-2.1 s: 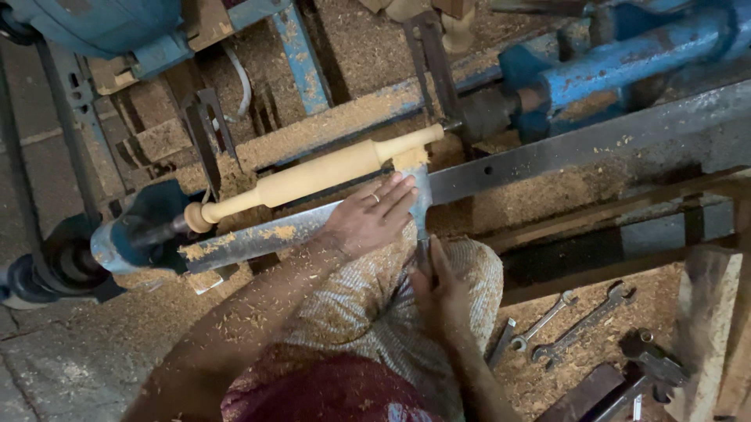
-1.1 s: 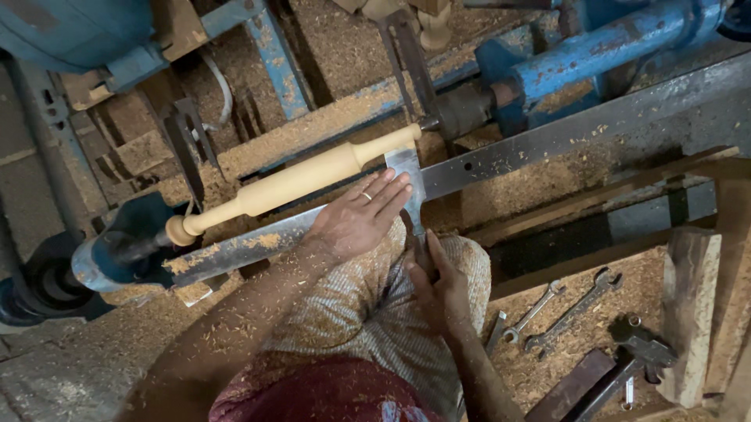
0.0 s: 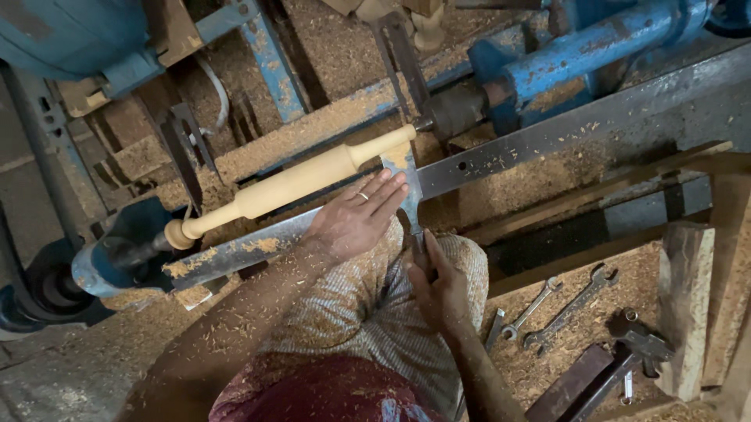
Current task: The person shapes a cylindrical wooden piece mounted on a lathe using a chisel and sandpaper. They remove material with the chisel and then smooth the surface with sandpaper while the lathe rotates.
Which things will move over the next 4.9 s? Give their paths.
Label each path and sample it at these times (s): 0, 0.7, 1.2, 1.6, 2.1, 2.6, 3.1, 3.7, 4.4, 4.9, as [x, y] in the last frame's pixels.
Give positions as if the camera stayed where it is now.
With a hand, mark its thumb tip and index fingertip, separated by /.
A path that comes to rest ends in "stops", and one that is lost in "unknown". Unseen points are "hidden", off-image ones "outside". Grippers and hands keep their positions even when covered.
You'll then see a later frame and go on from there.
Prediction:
wide flat chisel: [413, 218] [410, 216] [408, 216] [405, 218] [403, 222] [516, 275] [524, 335] [507, 347] [497, 338] [497, 338]
left hand: [383, 216]/[401, 184] [381, 218]/[400, 184] [382, 217]/[401, 184] [382, 214]/[400, 185] [391, 212]/[395, 187] [398, 133]/[389, 134] [403, 97]/[382, 98] [388, 131]/[381, 120] [408, 136]/[402, 127] [390, 118]/[387, 108]
right hand: [413, 269]/[430, 237] [411, 266]/[430, 231] [411, 266]/[428, 234] [412, 267]/[430, 235] [407, 267]/[427, 231] [500, 304]/[493, 294] [488, 357]/[509, 349] [491, 357]/[494, 349] [499, 328]/[498, 329] [529, 357]/[534, 351]

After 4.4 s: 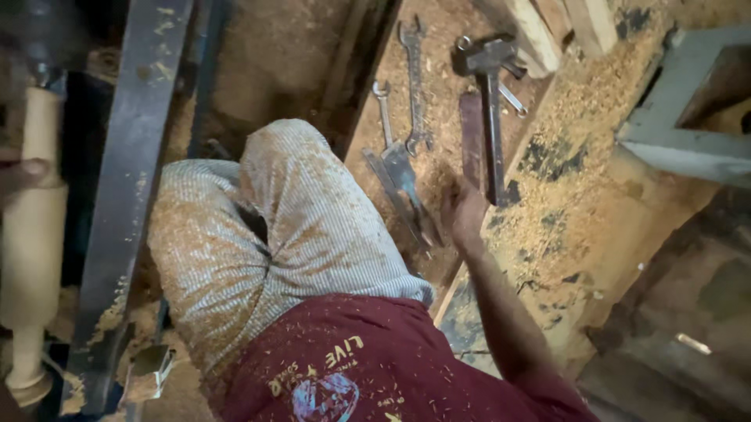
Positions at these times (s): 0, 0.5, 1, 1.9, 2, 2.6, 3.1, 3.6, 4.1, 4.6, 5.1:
narrow steel chisel: [394, 199] [394, 199] [412, 191] [222, 184] [180, 192] [168, 179] [167, 180] [167, 181] [169, 176] [188, 171] [187, 164]
left hand: [182, 96]/[179, 91] [155, 93]/[149, 86] [106, 113]/[91, 98] [197, 165]/[183, 131] [207, 177]/[199, 132] [206, 172]/[190, 126] [206, 172]/[191, 123] [208, 175]/[201, 124] [212, 172]/[200, 121] [218, 165]/[210, 117] [219, 159]/[210, 115]
right hand: [448, 187]/[450, 189] [485, 192]/[486, 183] [423, 200]/[425, 199] [284, 192]/[272, 187] [251, 184]/[244, 191] [271, 206]/[268, 171] [269, 203]/[264, 169] [264, 203]/[256, 167] [271, 194]/[259, 161] [285, 189]/[276, 157] [293, 180]/[278, 149]

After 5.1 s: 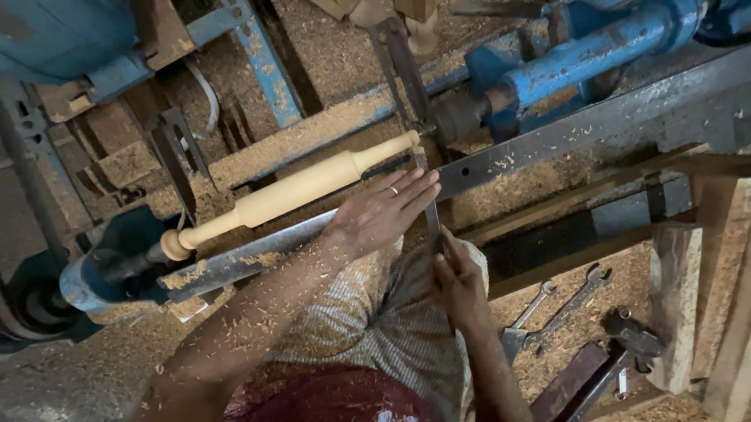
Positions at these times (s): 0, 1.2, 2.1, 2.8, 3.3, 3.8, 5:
narrow steel chisel: [434, 225] [467, 210] [435, 226] [429, 230] [426, 231] [420, 236] [554, 372]
maroon sandpaper strip: [568, 382] [568, 382] [568, 382] [568, 382] [568, 382] [568, 382] [580, 342]
right hand: [436, 260]/[440, 229] [482, 246]/[475, 214] [438, 254]/[437, 224] [433, 257]/[434, 225] [428, 258]/[432, 224] [421, 262]/[424, 226] [562, 355]/[577, 355]

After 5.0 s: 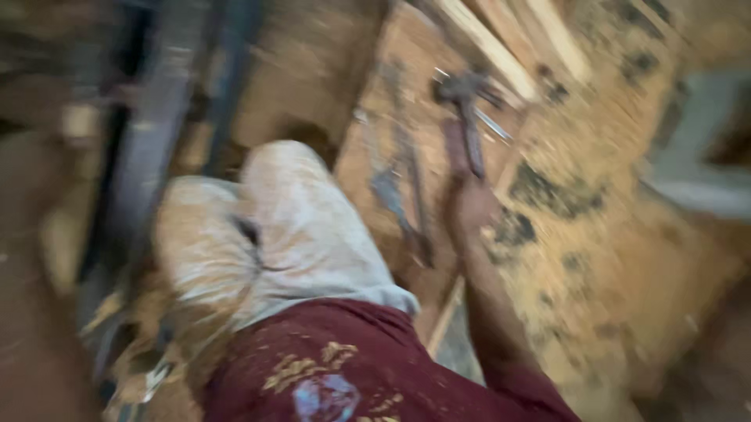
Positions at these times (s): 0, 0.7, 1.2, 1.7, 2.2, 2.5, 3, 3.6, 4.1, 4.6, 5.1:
maroon sandpaper strip: [456, 158] outside outside outside outside outside outside outside outside outside outside
right hand: [475, 177]/[485, 166] [192, 222]/[198, 208] [111, 138]/[142, 133] [142, 171]/[89, 139] [131, 179]/[90, 147] [126, 186]/[80, 157] [119, 159]/[91, 138] [142, 171]/[94, 132] [125, 146]/[82, 121] [126, 133]/[95, 106] [157, 170]/[107, 130]

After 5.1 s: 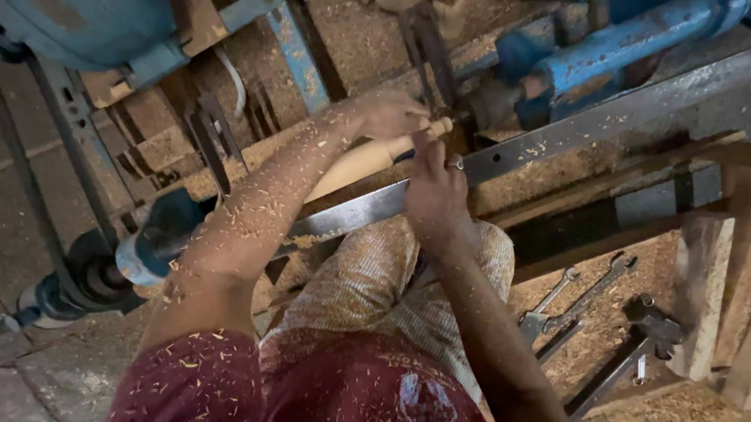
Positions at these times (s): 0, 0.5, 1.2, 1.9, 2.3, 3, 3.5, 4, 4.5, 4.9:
maroon sandpaper strip: [422, 136] [412, 146] [403, 148] [427, 235] [419, 232] [434, 235] [416, 234] [421, 231] [419, 225] [418, 225]
left hand: [426, 125]/[428, 119] [409, 147]/[403, 138] [393, 146]/[393, 131] [391, 141]/[388, 136] [398, 138]/[394, 122] [397, 147]/[392, 134] [408, 133]/[406, 120] [405, 138]/[401, 120] [406, 137]/[402, 112] [406, 138]/[404, 113]
right hand: [423, 180]/[429, 139] [415, 161]/[417, 163] [395, 156]/[400, 152] [387, 155]/[392, 151] [392, 145]/[404, 154] [397, 146]/[409, 157] [403, 144]/[416, 156] [400, 142]/[415, 167] [402, 136]/[412, 155] [401, 137]/[413, 145]

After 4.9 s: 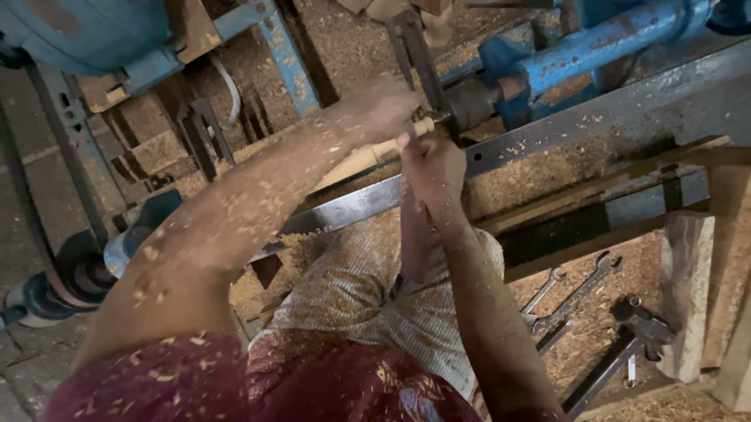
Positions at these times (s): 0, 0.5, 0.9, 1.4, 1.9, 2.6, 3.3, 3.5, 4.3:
maroon sandpaper strip: [413, 225] [413, 224] [425, 222] [413, 205] [478, 221] [410, 140] [464, 220] [465, 224] [445, 234]
left hand: [404, 139]/[402, 115] [413, 129]/[419, 108] [415, 127]/[424, 105] [433, 110]/[444, 84] [440, 121]/[438, 121] [414, 128]/[402, 126] [402, 132]/[391, 115] [394, 136]/[383, 112] [339, 211]/[337, 170]
right hand: [399, 137]/[410, 146] [410, 135]/[421, 148] [414, 137]/[422, 143] [430, 122]/[435, 128] [430, 163]/[439, 125] [410, 168]/[407, 129] [485, 194]/[473, 189] [488, 199]/[468, 204] [457, 211]/[448, 202]

